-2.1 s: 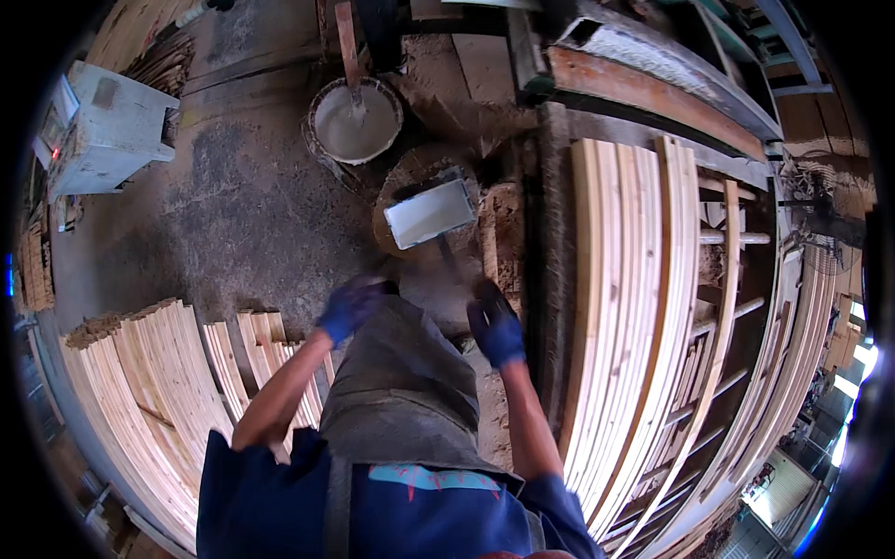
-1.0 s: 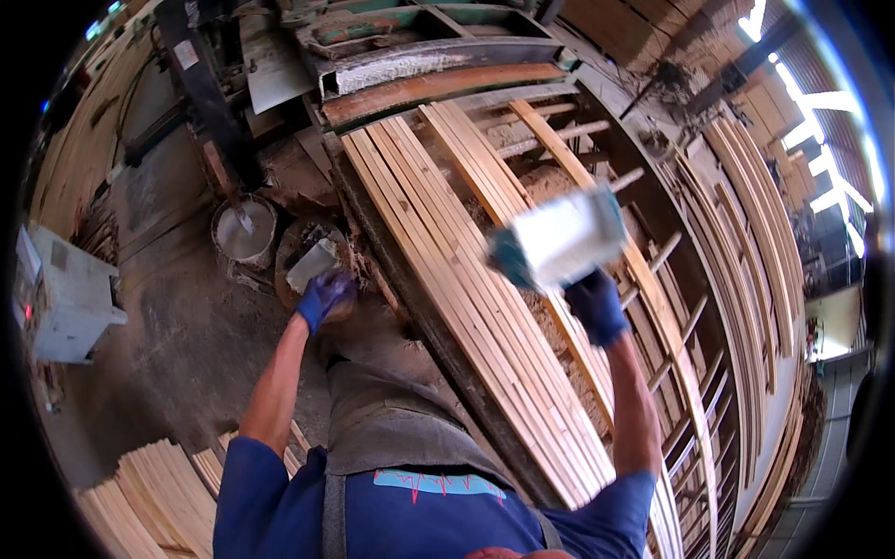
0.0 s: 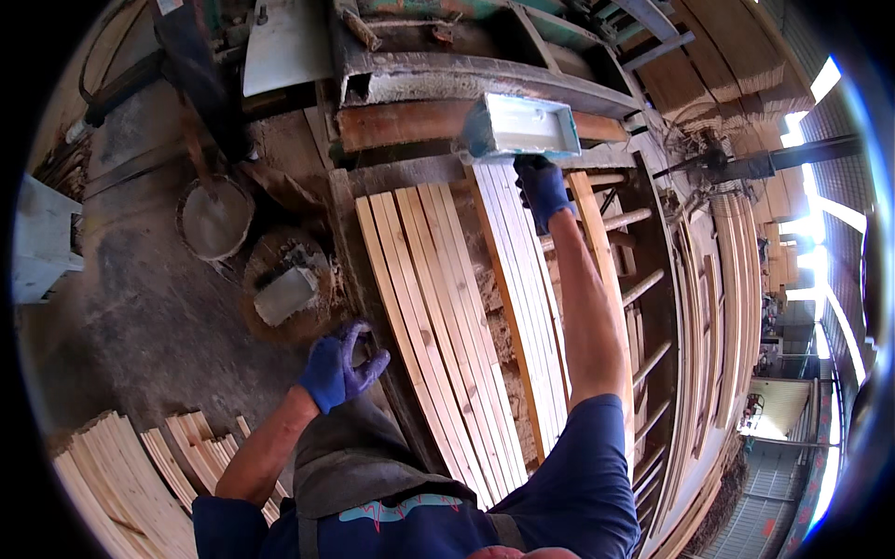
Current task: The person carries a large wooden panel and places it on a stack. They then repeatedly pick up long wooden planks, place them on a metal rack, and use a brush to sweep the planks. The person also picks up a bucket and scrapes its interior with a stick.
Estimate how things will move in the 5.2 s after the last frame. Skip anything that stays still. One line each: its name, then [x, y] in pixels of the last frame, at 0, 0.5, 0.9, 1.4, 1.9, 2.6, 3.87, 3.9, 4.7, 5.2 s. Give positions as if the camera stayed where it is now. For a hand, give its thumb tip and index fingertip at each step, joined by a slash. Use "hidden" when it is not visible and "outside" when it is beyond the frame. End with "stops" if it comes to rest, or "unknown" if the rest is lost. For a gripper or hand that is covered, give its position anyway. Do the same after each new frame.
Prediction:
teal glue roller with hopper: [523, 130] [571, 285] [590, 499] [533, 422] [464, 212] [483, 391] [579, 359] [588, 374] [593, 553] outside
left hand: [382, 354]/[369, 329] [379, 365]/[372, 337] [387, 359]/[368, 327] [389, 381]/[381, 350] [371, 356]/[358, 321] [361, 218]/[360, 181] [286, 439]/[291, 434] [286, 446]/[292, 442] [346, 555]/[347, 554] outside
right hand: [515, 155]/[514, 168] [558, 307]/[555, 296] [577, 505]/[575, 502] [526, 427]/[532, 408] [461, 254]/[465, 259] [491, 416]/[494, 402] [565, 349]/[562, 341] [568, 363]/[565, 356] [582, 539]/[583, 532] outside

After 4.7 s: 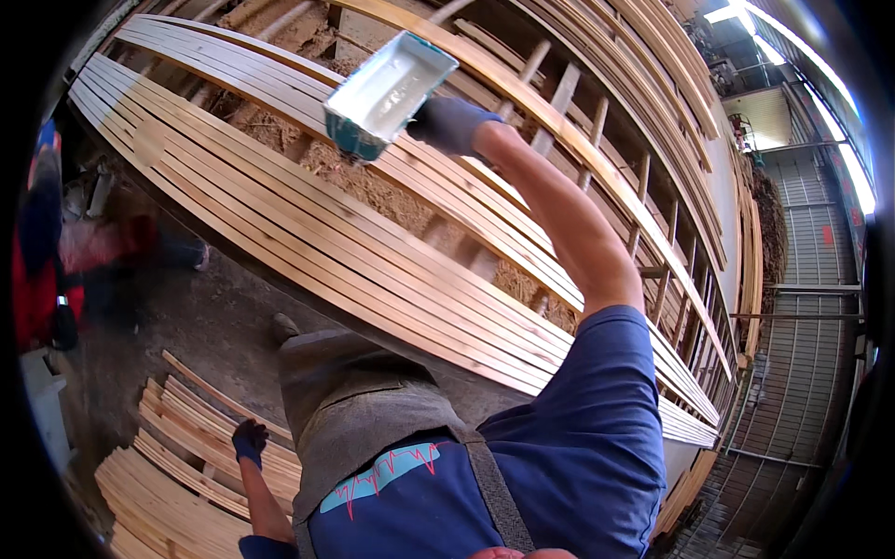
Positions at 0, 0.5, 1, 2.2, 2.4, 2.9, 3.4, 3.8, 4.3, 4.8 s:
teal glue roller with hopper: [389, 95] [619, 277] [660, 329] [706, 399] [708, 399] [712, 410] [714, 415] stops
left hand: [250, 415]/[255, 415] [383, 430]/[383, 424] [476, 499]/[474, 496] [612, 483]/[610, 481] [614, 488]/[612, 487] [634, 484]/[632, 483] [639, 482]/[638, 481] [646, 481]/[645, 481] [659, 472]/[656, 472] [663, 476]/[662, 475]
right hand: [418, 132]/[412, 125] [622, 303]/[618, 292] [660, 346]/[656, 338] [705, 406]/[703, 401] [706, 405]/[704, 402] [711, 416]/[710, 412] [713, 420]/[712, 416] [715, 424]/[715, 421] stops

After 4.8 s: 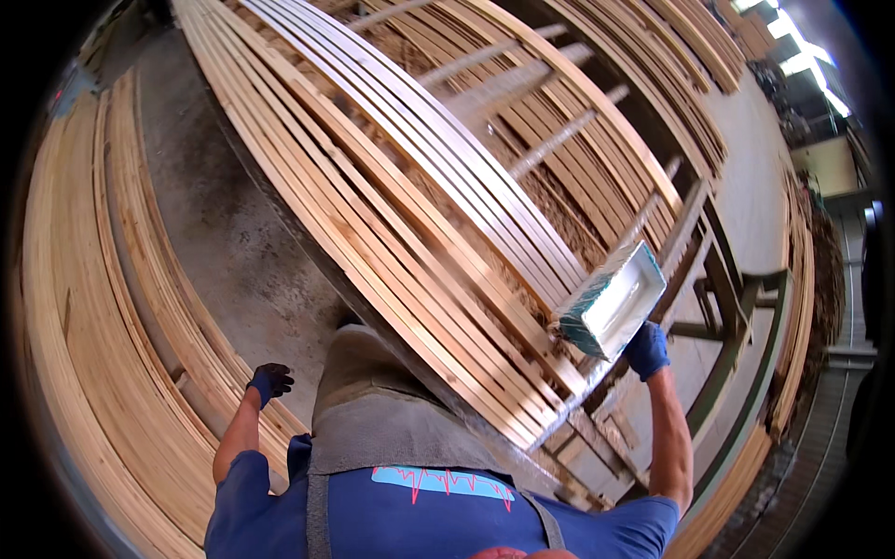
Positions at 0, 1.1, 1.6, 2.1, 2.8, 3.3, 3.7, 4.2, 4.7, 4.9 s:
teal glue roller with hopper: [613, 302] [565, 263] [591, 400] [320, 113] [610, 421] [515, 375] [313, 207] [601, 440] [553, 336] [545, 315]
left hand: [279, 368]/[287, 370] [291, 365]/[296, 366] [298, 361]/[303, 363] [292, 381]/[299, 380] [310, 399]/[314, 400] [291, 402]/[296, 403] [266, 369]/[271, 369] [299, 391]/[303, 391] [283, 378]/[288, 378] [268, 370]/[274, 371]
right hand: [615, 333]/[617, 329] [575, 308]/[576, 301] [585, 431]/[585, 424] [343, 147]/[354, 138] [602, 451]/[606, 439] [516, 408]/[520, 387] [359, 245]/[373, 246] [593, 465]/[595, 458] [553, 381]/[553, 376] [537, 364]/[535, 354]

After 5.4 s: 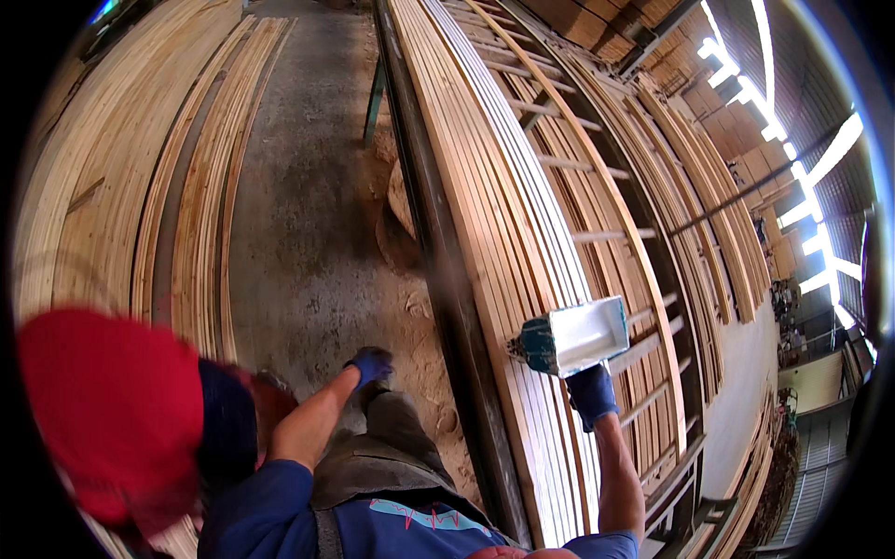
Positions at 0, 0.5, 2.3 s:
teal glue roller with hopper: [573, 337] [487, 98] [557, 514]
left hand: [389, 358]/[393, 364] [266, 292]/[269, 298] [300, 208]/[300, 220]
right hand: [567, 368]/[567, 365] [480, 112]/[486, 120] [554, 534]/[557, 518]

